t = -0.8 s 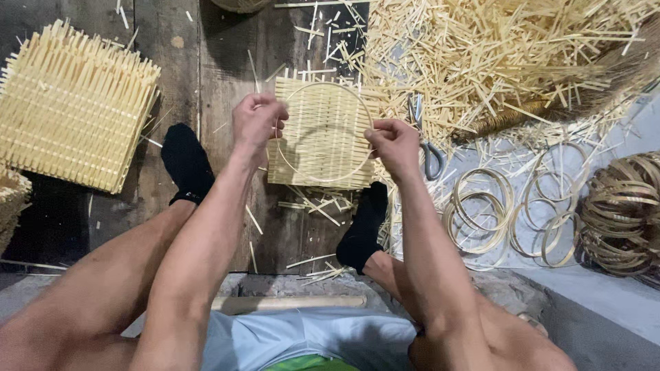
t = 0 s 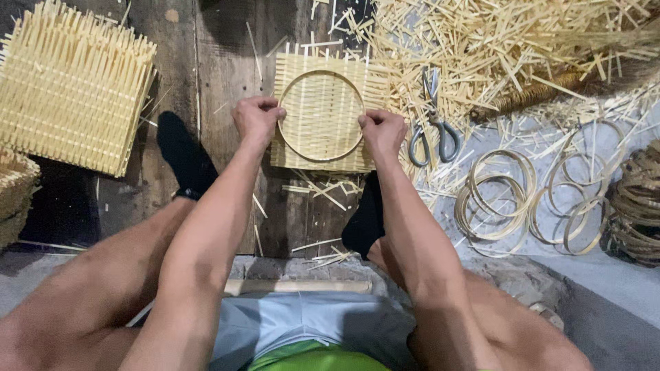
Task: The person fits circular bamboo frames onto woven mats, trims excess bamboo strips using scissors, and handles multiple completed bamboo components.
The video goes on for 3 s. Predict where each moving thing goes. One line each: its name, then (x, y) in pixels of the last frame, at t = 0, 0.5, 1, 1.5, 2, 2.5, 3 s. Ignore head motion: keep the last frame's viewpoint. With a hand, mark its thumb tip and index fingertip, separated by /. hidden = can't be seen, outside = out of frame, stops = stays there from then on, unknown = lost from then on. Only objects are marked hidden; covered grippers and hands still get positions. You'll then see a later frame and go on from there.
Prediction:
thin bamboo ring: (321, 115) (323, 118) (322, 120) (324, 124) (325, 122) (325, 125) (358, 82)
square woven bamboo mat: (324, 111) (324, 111) (324, 111) (332, 112) (325, 115) (325, 122) (361, 80)
left hand: (282, 113)/(276, 105) (283, 113)/(274, 106) (282, 117)/(276, 111) (333, 81)/(334, 72) (331, 82)/(333, 78) (327, 76)/(328, 77) (341, 100)/(347, 73)
right hand: (363, 117)/(368, 113) (364, 119)/(370, 115) (364, 123)/(367, 120) (296, 162)/(303, 115) (333, 106)/(332, 83) (342, 85)/(341, 93) (517, 107)/(518, 110)

